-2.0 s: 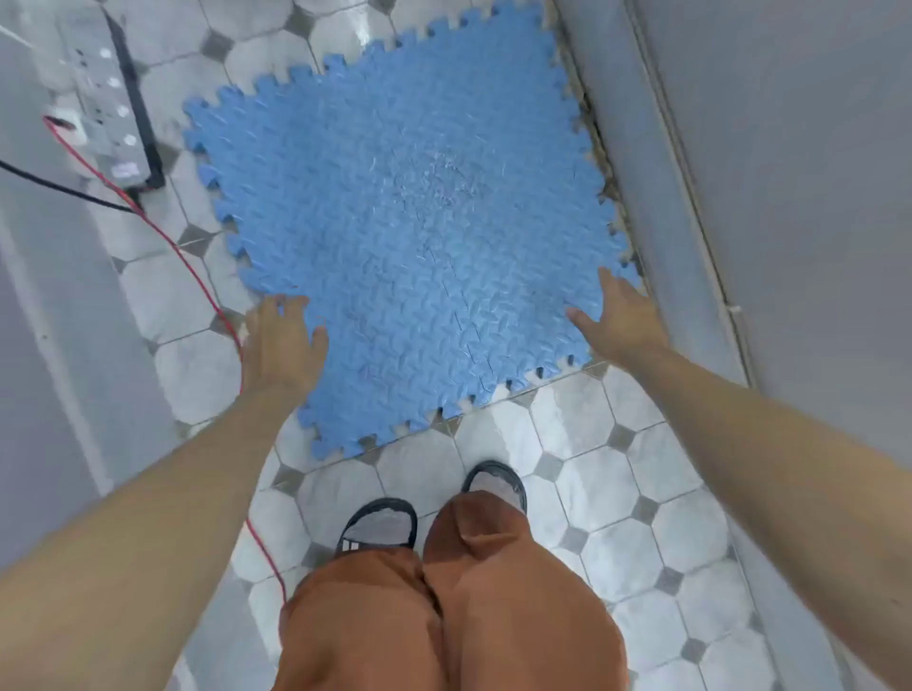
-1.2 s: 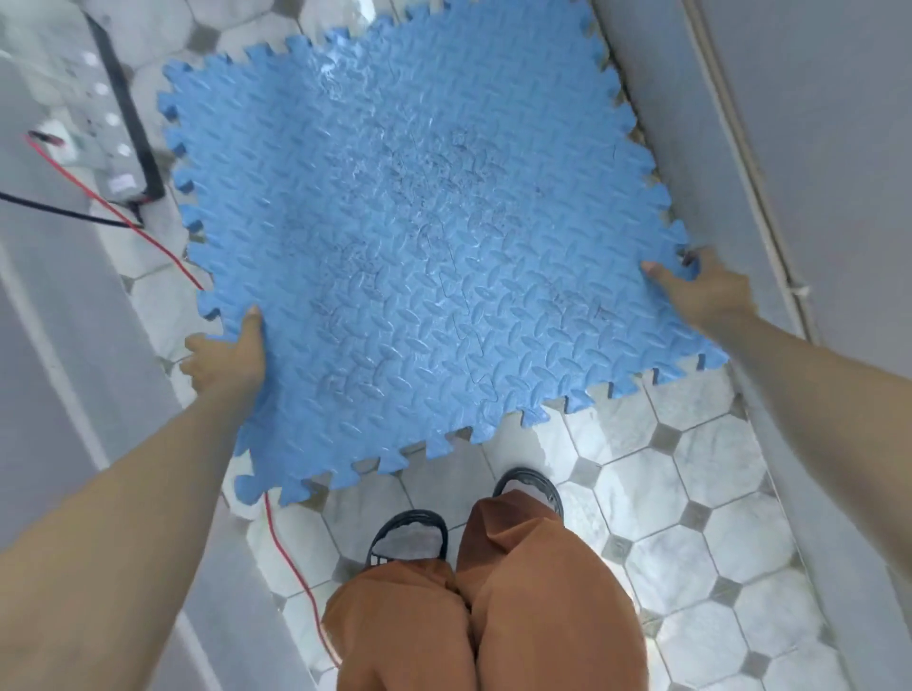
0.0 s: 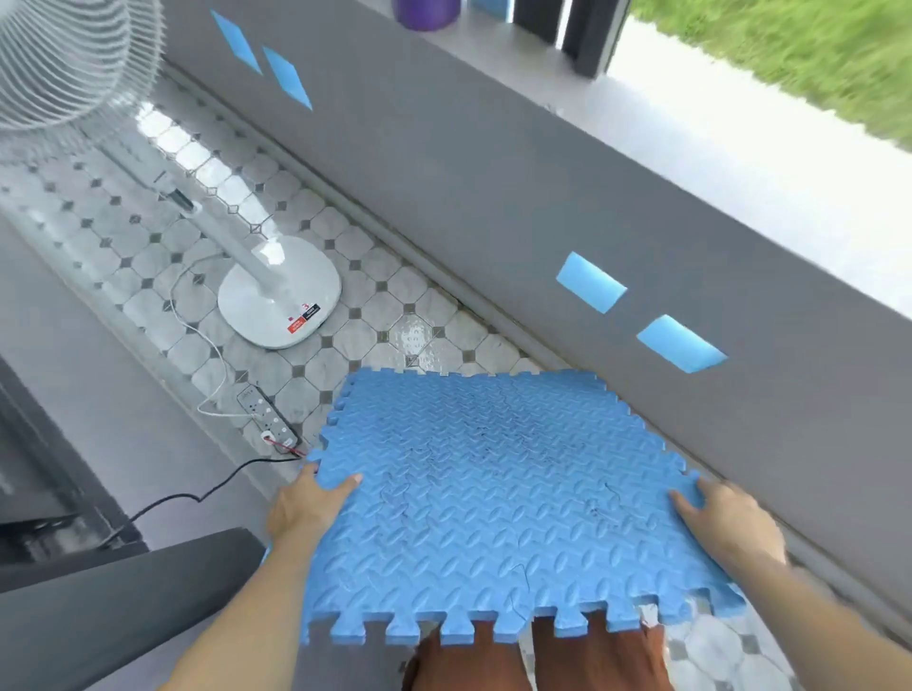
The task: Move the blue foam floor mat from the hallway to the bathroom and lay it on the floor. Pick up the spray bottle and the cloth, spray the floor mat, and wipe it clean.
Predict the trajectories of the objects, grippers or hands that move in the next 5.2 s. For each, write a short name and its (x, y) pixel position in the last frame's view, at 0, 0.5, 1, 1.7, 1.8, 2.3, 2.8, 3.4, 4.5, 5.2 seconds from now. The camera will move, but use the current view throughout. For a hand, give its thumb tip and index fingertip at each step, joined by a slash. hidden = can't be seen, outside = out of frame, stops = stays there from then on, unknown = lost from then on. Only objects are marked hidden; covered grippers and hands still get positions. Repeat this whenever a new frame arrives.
blue foam floor mat: (499, 470) (672, 578) outside outside outside outside outside outside stops
left hand: (361, 470)/(317, 464) (558, 484)/(516, 426) outside/(872, 589) outside outside (846, 676)/(870, 657) (804, 648)/(818, 624) outside unknown
right hand: (677, 491)/(696, 499) outside outside outside outside outside outside outside unknown

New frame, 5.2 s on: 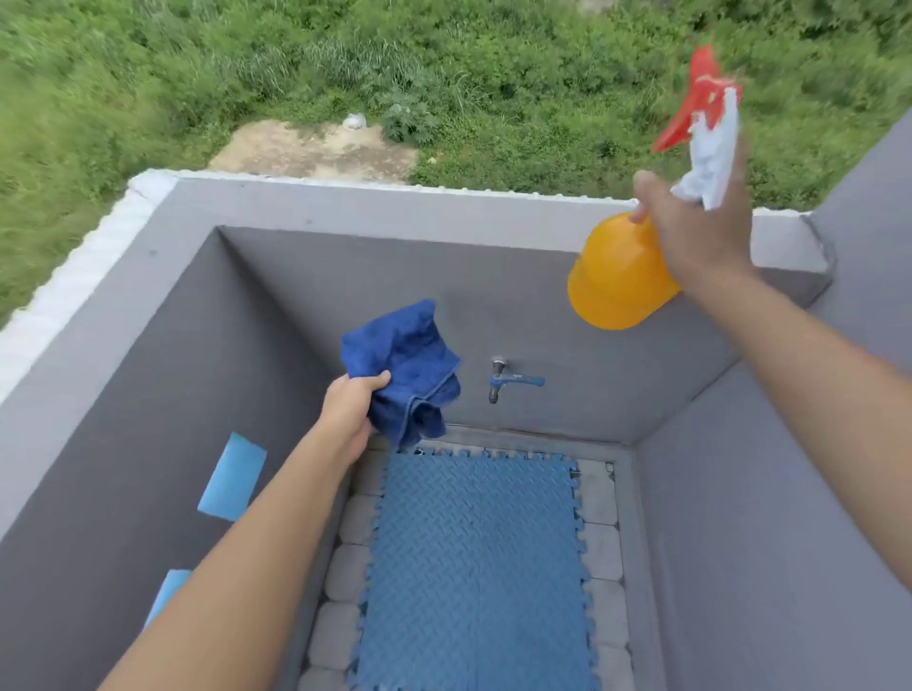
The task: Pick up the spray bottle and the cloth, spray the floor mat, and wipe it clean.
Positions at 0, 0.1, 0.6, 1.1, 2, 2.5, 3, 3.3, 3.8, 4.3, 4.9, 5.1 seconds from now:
dark blue cloth: (403, 370) (363, 434) (300, 589) (354, 600) (391, 585) (394, 593) (392, 596) (392, 597) (392, 597) (393, 589) (389, 580) (390, 578)
orange spray bottle: (637, 254) (623, 358) outside outside (481, 650) (478, 664) (478, 672) (481, 671) (521, 683) outside outside outside
left hand: (392, 380)/(391, 372) (368, 427)/(367, 421) (304, 581)/(305, 579) (347, 601)/(356, 595) (386, 609)/(402, 580) (406, 620)/(411, 586) (407, 623)/(411, 590) (407, 624)/(411, 589) (407, 625)/(410, 587) (407, 604)/(407, 579) (405, 588)/(401, 571) (407, 588)/(398, 569)
right hand: (638, 178)/(682, 133) (626, 274)/(657, 222) (472, 614)/(472, 626) (445, 629)/(445, 636) (460, 580)/(463, 590) (439, 597)/(447, 605) (442, 608)/(449, 612) (461, 602)/(466, 608) (520, 610)/(527, 620) (504, 665)/(513, 651) outside outside

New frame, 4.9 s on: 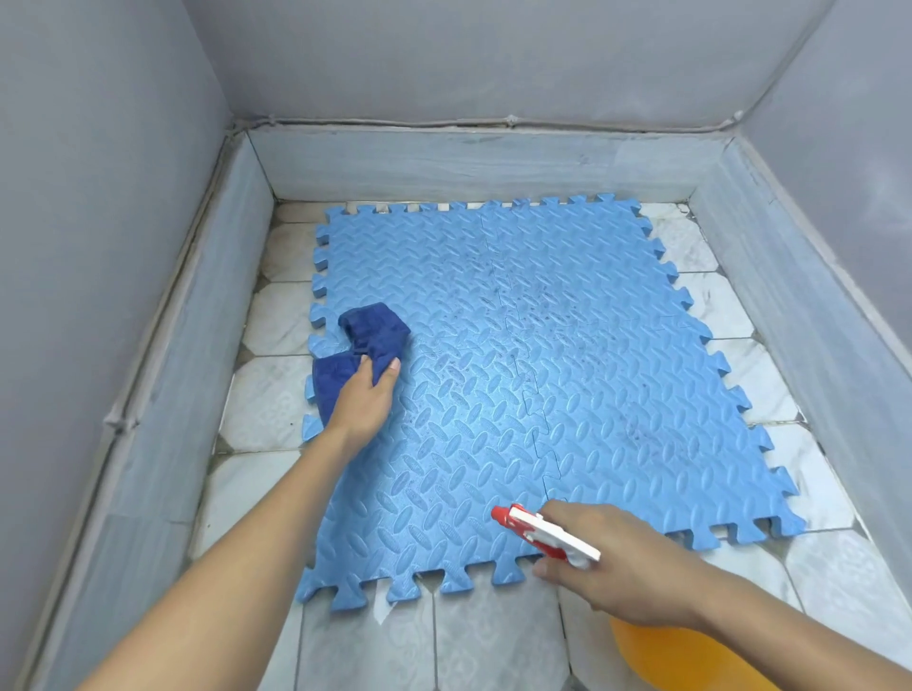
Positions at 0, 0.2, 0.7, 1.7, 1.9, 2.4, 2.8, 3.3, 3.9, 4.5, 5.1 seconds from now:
dark blue cloth: (359, 359) (361, 359) (369, 363) (436, 369) (433, 368) (435, 374) (568, 391) (582, 398) (451, 275) (369, 321) (406, 227)
orange spray bottle: (677, 641) (673, 635) (754, 645) (704, 532) (703, 538) (812, 539) (851, 494) (830, 505) stops
left hand: (396, 356)/(381, 354) (399, 362)/(375, 352) (412, 375)/(385, 345) (473, 417)/(472, 369) (469, 415)/(471, 367) (466, 413)/(466, 364) (600, 428)/(612, 379) (612, 432)/(618, 379) (433, 266)/(419, 220) (413, 324)/(391, 294) (438, 234)/(427, 207)
right hand: (530, 560)/(554, 551) (530, 543)/(559, 539) (657, 490)/(671, 500) (656, 384)/(670, 392) (658, 392)/(664, 389) (863, 406)/(876, 410) outside outside (599, 329)/(643, 270) (527, 319)/(533, 293) (530, 323)/(534, 295)

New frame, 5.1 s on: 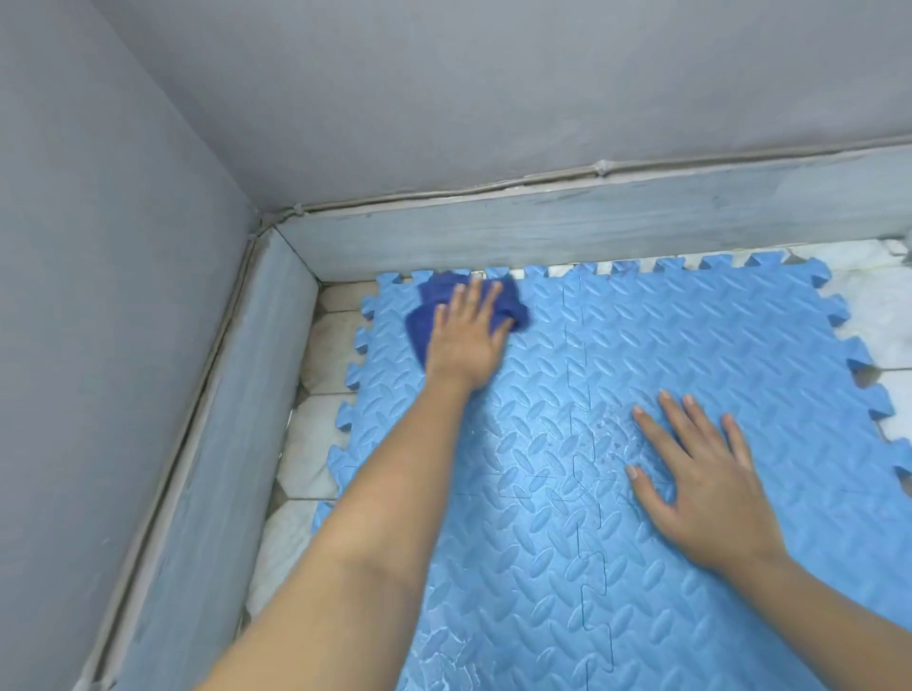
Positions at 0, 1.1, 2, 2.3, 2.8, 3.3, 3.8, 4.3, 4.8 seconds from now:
dark blue cloth: (463, 313) (541, 474) (721, 315) (705, 285) (700, 430) (494, 614) (337, 618) (418, 686) outside
left hand: (504, 321)/(491, 283) (585, 524)/(593, 459) (763, 332)/(753, 288) (734, 293)/(723, 254) (731, 503)/(745, 443) outside/(549, 634) (367, 666)/(337, 599) outside/(431, 663) outside
right hand: (637, 470)/(642, 414) (774, 489)/(779, 442) (832, 510)/(835, 460) (834, 506)/(838, 458) (839, 509)/(839, 459) (849, 518)/(847, 464) (642, 672)/(652, 591) (666, 679)/(661, 595) outside

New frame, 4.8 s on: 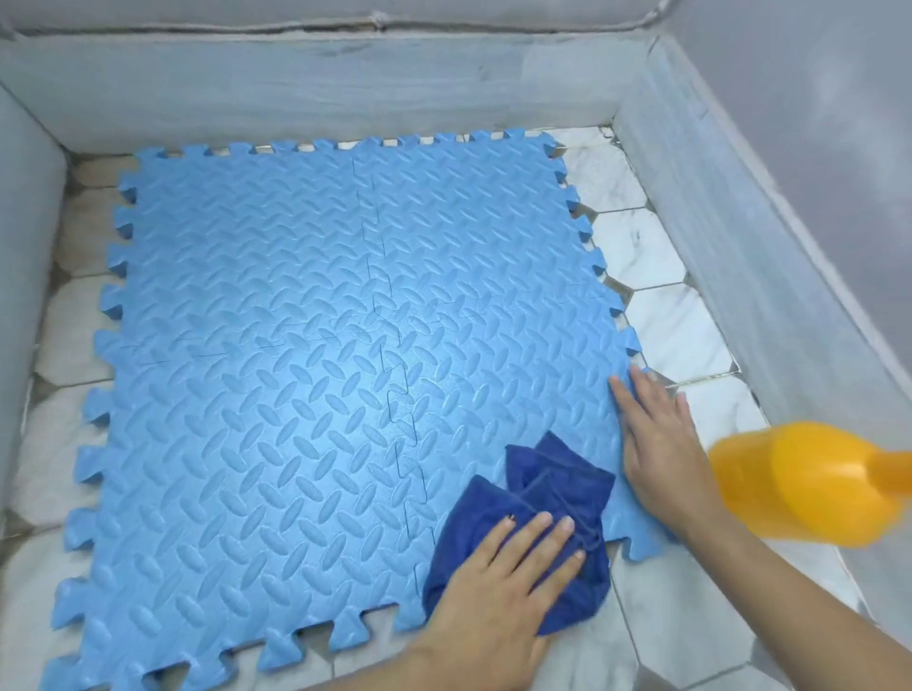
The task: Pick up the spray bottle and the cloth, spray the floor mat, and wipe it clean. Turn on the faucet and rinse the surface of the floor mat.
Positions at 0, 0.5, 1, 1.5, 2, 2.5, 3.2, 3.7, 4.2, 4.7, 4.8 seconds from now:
dark blue cloth: (524, 530) (534, 244) (574, 296) (349, 276) (258, 309) (289, 344) (254, 299) (199, 229) stops
left hand: (532, 617)/(556, 549) (562, 275)/(553, 238) (597, 338)/(601, 297) (373, 300)/(349, 271) (297, 332)/(266, 305) (348, 409)/(334, 344) unknown
right hand: (643, 424)/(627, 380) (667, 462)/(662, 407) (667, 455)/(661, 408) (667, 448)/(662, 409) (544, 382)/(539, 342) (538, 386)/(542, 360) unknown

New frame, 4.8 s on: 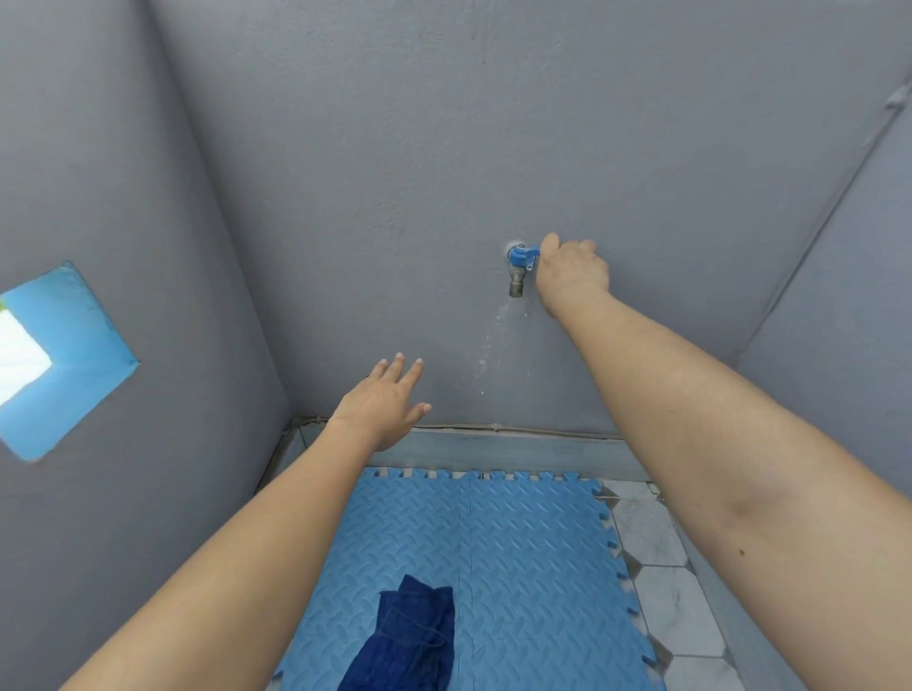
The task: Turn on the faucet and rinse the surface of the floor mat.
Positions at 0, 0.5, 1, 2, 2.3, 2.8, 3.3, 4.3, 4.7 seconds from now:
dark blue cloth: (405, 641) (405, 641) (405, 641) (396, 650) (353, 546) (457, 497) (568, 519) (329, 601) outside
left hand: (428, 399)/(418, 353) (425, 400)/(416, 353) (409, 411)/(401, 362) outside/(422, 673) (368, 553)/(354, 526) (457, 514)/(449, 490) (589, 546)/(589, 519) (327, 633)/(309, 597) outside
right hand: (563, 271)/(559, 250) (563, 271)/(560, 251) (570, 265)/(562, 251) (534, 637)/(546, 605) (534, 638)/(548, 606) (536, 632)/(548, 605) (536, 639)/(547, 607) (535, 636)/(548, 606) (478, 666)/(489, 633)

